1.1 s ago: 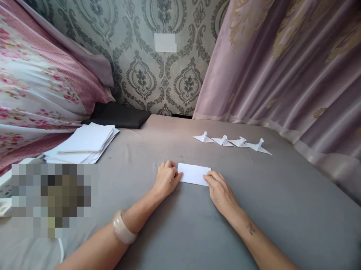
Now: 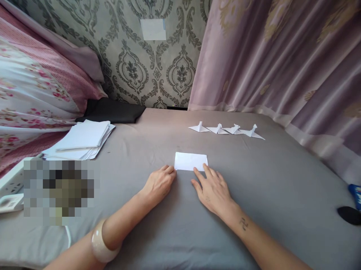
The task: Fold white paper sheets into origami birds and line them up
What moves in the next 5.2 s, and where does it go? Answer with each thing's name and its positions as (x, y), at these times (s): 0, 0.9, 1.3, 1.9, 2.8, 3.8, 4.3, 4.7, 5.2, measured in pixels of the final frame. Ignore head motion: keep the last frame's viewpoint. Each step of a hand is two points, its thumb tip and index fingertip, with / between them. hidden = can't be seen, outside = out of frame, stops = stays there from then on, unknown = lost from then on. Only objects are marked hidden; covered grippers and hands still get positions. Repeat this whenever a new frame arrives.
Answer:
white paper sheet: (191, 161) (193, 161) (197, 157) (202, 166) (194, 165) stops
left hand: (168, 177)/(175, 179) (181, 158)/(179, 154) (188, 165)/(192, 164) (171, 164)/(184, 149) (185, 164)/(181, 170) (181, 162)/(175, 170) (180, 161)/(176, 170) (180, 161)/(177, 169) (180, 161)/(177, 167)
right hand: (194, 181)/(194, 168) (212, 167)/(210, 169) (212, 165)/(212, 152) (217, 166)/(213, 159) (209, 167)/(207, 177) (210, 168)/(211, 175) (210, 168)/(212, 175) (210, 168)/(212, 175) (210, 168)/(208, 167)

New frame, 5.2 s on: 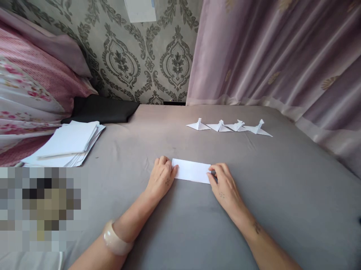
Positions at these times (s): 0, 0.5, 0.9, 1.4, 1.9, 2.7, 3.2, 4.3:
white paper sheet: (191, 171) (193, 172) (191, 172) (191, 172) (192, 173) (191, 172) (180, 162) (186, 159)
left hand: (176, 166)/(173, 172) (176, 171)/(181, 172) (170, 174)/(178, 171) (169, 173)/(178, 173) (188, 177)/(178, 174) (171, 173)/(170, 166) (171, 163)/(173, 165) (170, 175)/(174, 159)
right hand: (210, 174)/(207, 172) (203, 192)/(199, 185) (175, 197)/(184, 174) (175, 197)/(183, 176) (185, 197)/(192, 179) (215, 192)/(212, 192) (200, 165)/(205, 150) (208, 171)/(194, 167)

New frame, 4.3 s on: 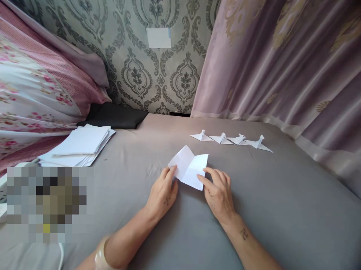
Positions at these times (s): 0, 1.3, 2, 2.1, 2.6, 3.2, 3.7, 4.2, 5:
left hand: (173, 181)/(178, 166) (188, 187)/(190, 188) (194, 183)/(195, 187) (194, 185)/(196, 188) (196, 181)/(198, 185) (197, 179)/(198, 185) stops
right hand: (210, 181)/(196, 176) (207, 187)/(202, 187) (209, 187)/(205, 188) (209, 187)/(205, 187) (212, 189)/(205, 188) (215, 187)/(208, 185) (217, 195)/(204, 187) (217, 203)/(205, 186) (218, 204)/(206, 187)

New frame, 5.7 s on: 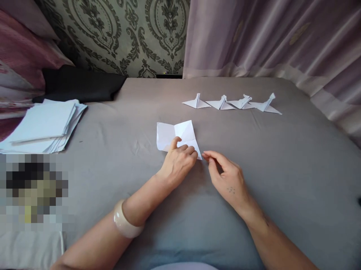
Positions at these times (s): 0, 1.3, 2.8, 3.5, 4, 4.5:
white paper sheet: (178, 140) (178, 139) (178, 140) (180, 141) (186, 149) (181, 148)
left hand: (188, 152)/(190, 160) (179, 150)/(168, 154) (175, 147)/(163, 150) (173, 148)/(174, 146) (172, 162)/(174, 164) (151, 166)/(156, 166)
right hand: (213, 160)/(204, 154) (193, 170)/(190, 158) (186, 168)/(184, 153) (195, 168)/(196, 165) (200, 169)/(190, 163) (182, 167)/(178, 169)

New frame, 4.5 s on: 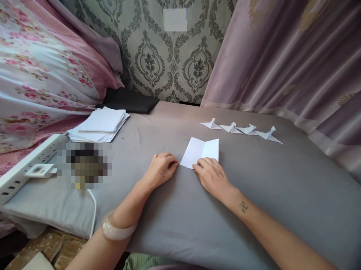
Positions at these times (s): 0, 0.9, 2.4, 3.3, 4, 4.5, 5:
white paper sheet: (201, 154) (199, 150) (196, 147) (198, 150) (199, 149) (195, 149) (194, 150)
left hand: (176, 164)/(178, 166) (180, 163)/(181, 166) (176, 179)/(183, 165) (195, 174)/(188, 173) (196, 172)/(195, 163) (195, 172)/(195, 165) (180, 168)/(181, 165)
right hand: (200, 169)/(196, 171) (196, 159)/(198, 166) (191, 159)/(197, 162) (203, 159)/(203, 158) (204, 157)/(210, 159) (194, 157)/(193, 158) (190, 159)/(186, 160)

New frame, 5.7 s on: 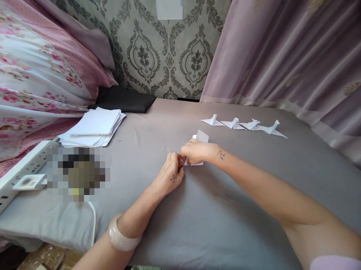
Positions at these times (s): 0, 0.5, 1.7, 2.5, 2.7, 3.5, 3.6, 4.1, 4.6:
white paper sheet: (196, 147) (196, 147) (197, 148) (197, 148) (197, 149) (202, 152) (203, 158) (207, 157) (200, 149)
left hand: (181, 168)/(184, 163) (180, 167)/(185, 165) (184, 165)/(184, 167) (183, 164)/(181, 164) (183, 164)/(180, 163) (195, 177)/(212, 169) (199, 179)/(215, 172) (185, 169)/(203, 165) (200, 166)/(207, 165)
right hand: (192, 161)/(187, 164) (190, 163)/(185, 166) (200, 174)/(196, 168) (196, 175)/(196, 165) (200, 174)/(199, 166) (212, 164)/(218, 152) (214, 163)/(221, 151) (221, 162)/(219, 156) (221, 154)/(220, 144)

